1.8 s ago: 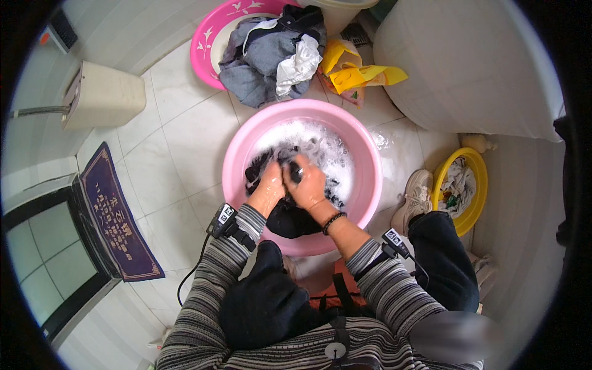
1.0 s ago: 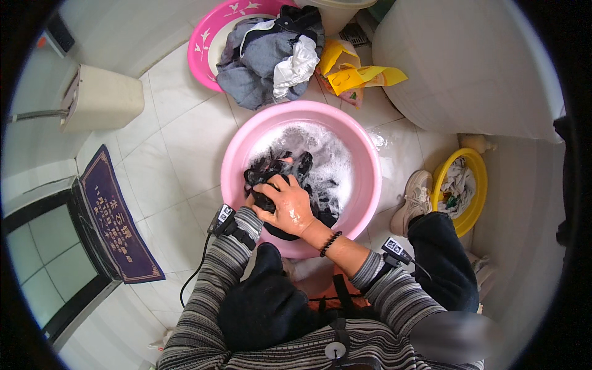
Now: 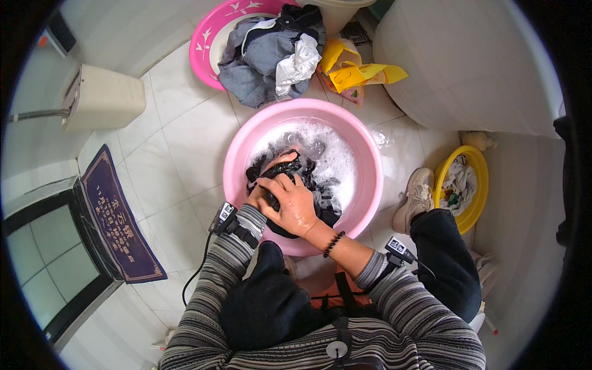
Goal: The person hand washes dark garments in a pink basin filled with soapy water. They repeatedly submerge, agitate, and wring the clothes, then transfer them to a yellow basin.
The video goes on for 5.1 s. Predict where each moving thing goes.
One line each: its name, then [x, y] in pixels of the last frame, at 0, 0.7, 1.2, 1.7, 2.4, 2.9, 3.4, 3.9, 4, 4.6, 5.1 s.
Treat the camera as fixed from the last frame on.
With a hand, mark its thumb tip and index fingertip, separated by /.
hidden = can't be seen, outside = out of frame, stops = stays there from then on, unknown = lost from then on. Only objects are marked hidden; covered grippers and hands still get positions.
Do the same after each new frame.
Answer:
wet black garment: [287, 178] [302, 165] [290, 177] [303, 167] [292, 179] [300, 182] [307, 174] [310, 186] [313, 196] [316, 177] [316, 175]
left hand: [280, 167]/[285, 152] [278, 141]/[286, 144] [282, 161]/[290, 159] [279, 139]/[282, 147] [289, 200]/[286, 185] [291, 176]/[288, 176] [276, 155]/[276, 157] [275, 166]/[278, 157] [282, 157]/[285, 144] [246, 91]/[248, 53] [325, 189]/[331, 156]
right hand: [272, 199]/[270, 187] [313, 154]/[313, 141] [287, 174]/[291, 167] [315, 157]/[316, 143] [312, 204]/[303, 187] [310, 177]/[310, 176] [337, 153]/[339, 160] [347, 153]/[353, 144] [352, 149]/[359, 138] [392, 95]/[394, 78] [309, 164]/[315, 151]

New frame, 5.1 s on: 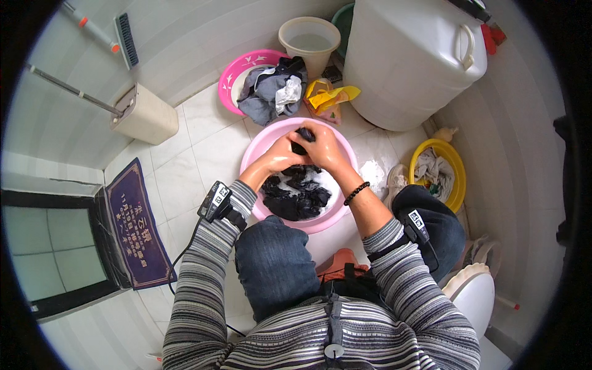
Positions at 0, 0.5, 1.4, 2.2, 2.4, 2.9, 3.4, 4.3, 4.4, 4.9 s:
wet black garment: [300, 148] [275, 130] [245, 152] [298, 165] [297, 162] [285, 168] [302, 171] [289, 163] [287, 158] [286, 156]
left hand: [307, 158]/[308, 138] [264, 83]/[239, 103] [223, 120]/[192, 142] [287, 198]/[292, 191] [281, 153]/[276, 153] [282, 152]/[290, 153] [292, 155]/[298, 156] [272, 146]/[285, 150] [272, 145]/[284, 149] [264, 134]/[272, 124]
right hand: [293, 136]/[298, 133] [321, 138]/[312, 149] [314, 132]/[294, 130] [308, 170]/[303, 159] [315, 173]/[312, 157] [276, 174]/[280, 169] [301, 150]/[303, 157] [295, 142]/[296, 149] [296, 136]/[289, 144] [298, 163]/[281, 178]

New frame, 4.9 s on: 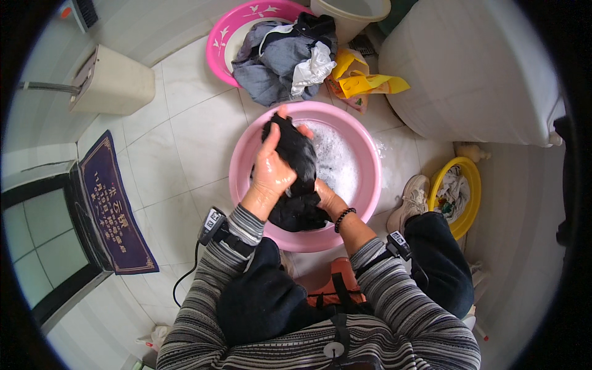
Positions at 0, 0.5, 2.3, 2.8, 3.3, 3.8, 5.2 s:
wet black garment: [296, 155] [306, 159] [292, 171] [294, 168] [291, 165] [306, 156] [309, 158]
left hand: [270, 129]/[282, 111] [287, 147]/[294, 151] [288, 140]/[298, 149] [289, 146]/[298, 149] [297, 141]/[307, 153] [288, 138]/[290, 148] [294, 140]/[296, 147]
right hand: [308, 162]/[283, 175] [322, 168]/[322, 150] [298, 190]/[288, 180] [283, 174]/[292, 167] [272, 188]/[278, 176] [323, 159]/[321, 148] [326, 159]/[321, 144]

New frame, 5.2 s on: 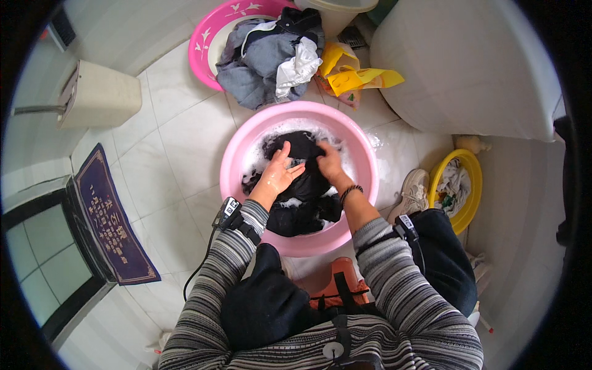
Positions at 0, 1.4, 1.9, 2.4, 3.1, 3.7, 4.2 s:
wet black garment: [302, 159] [302, 161] [297, 161] [300, 154] [293, 161] [300, 163] [314, 175]
left hand: [285, 141]/[288, 148] [281, 165]/[279, 158] [273, 150]/[283, 136] [263, 152]/[262, 139] [284, 155]/[284, 149] [270, 148]/[273, 141] [282, 183]/[276, 169]
right hand: [320, 159]/[314, 143] [338, 151]/[331, 152] [319, 156]/[307, 156] [344, 146]/[345, 148] [305, 166]/[311, 138] [335, 170]/[339, 161] [355, 168]/[350, 150]

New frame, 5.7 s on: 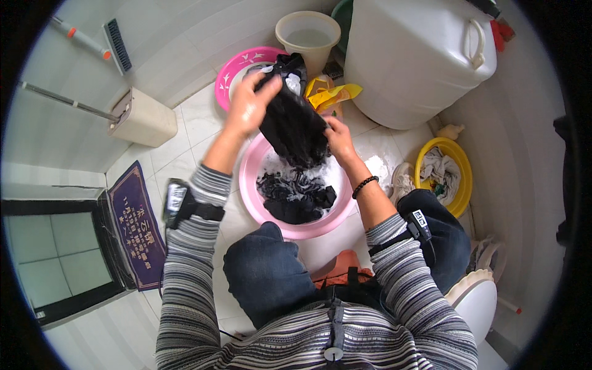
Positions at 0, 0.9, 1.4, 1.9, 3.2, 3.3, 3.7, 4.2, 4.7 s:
wet black garment: [292, 122] [301, 172] [297, 144] [271, 112] [303, 155] [303, 152] [297, 160] [291, 162] [287, 169]
left hand: [280, 77]/[270, 73] [282, 174]/[282, 172] [302, 140]/[297, 137] [254, 85]/[244, 89] [282, 153]/[282, 157] [278, 150]/[280, 155] [278, 155]/[281, 163] [277, 150]/[305, 163] [278, 154]/[295, 150]
right hand: [323, 132]/[315, 119] [297, 190]/[304, 185] [286, 158]/[290, 144] [297, 142]/[300, 129] [311, 160]/[310, 139] [308, 157]/[305, 132] [310, 163]/[307, 144] [299, 167]/[289, 163] [298, 186]/[293, 169]

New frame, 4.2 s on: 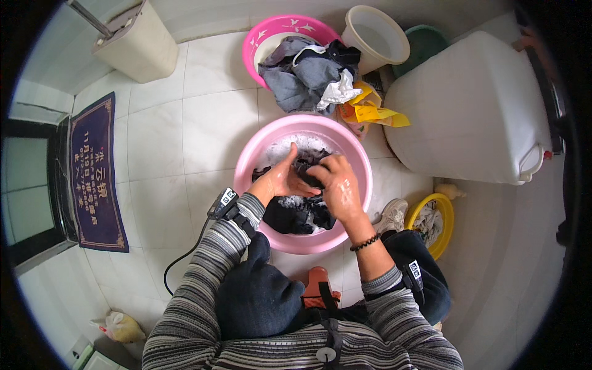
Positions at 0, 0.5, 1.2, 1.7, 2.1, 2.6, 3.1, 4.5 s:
wet black garment: [309, 168] [306, 178] [309, 181] [310, 186] [305, 177] [310, 182] [314, 191] [312, 181]
left hand: [294, 145]/[317, 172] [301, 156]/[319, 157] [308, 165]/[318, 165] [313, 167]/[322, 167] [300, 156]/[303, 161] [309, 165]/[312, 166] [321, 178]/[325, 178] [328, 198]/[319, 185]
right hand: [322, 183]/[314, 174] [312, 202]/[316, 183] [316, 197]/[320, 186] [305, 206]/[302, 208] [299, 216]/[303, 185] [316, 197]/[321, 184] [308, 223]/[307, 218] [303, 177]/[314, 177]

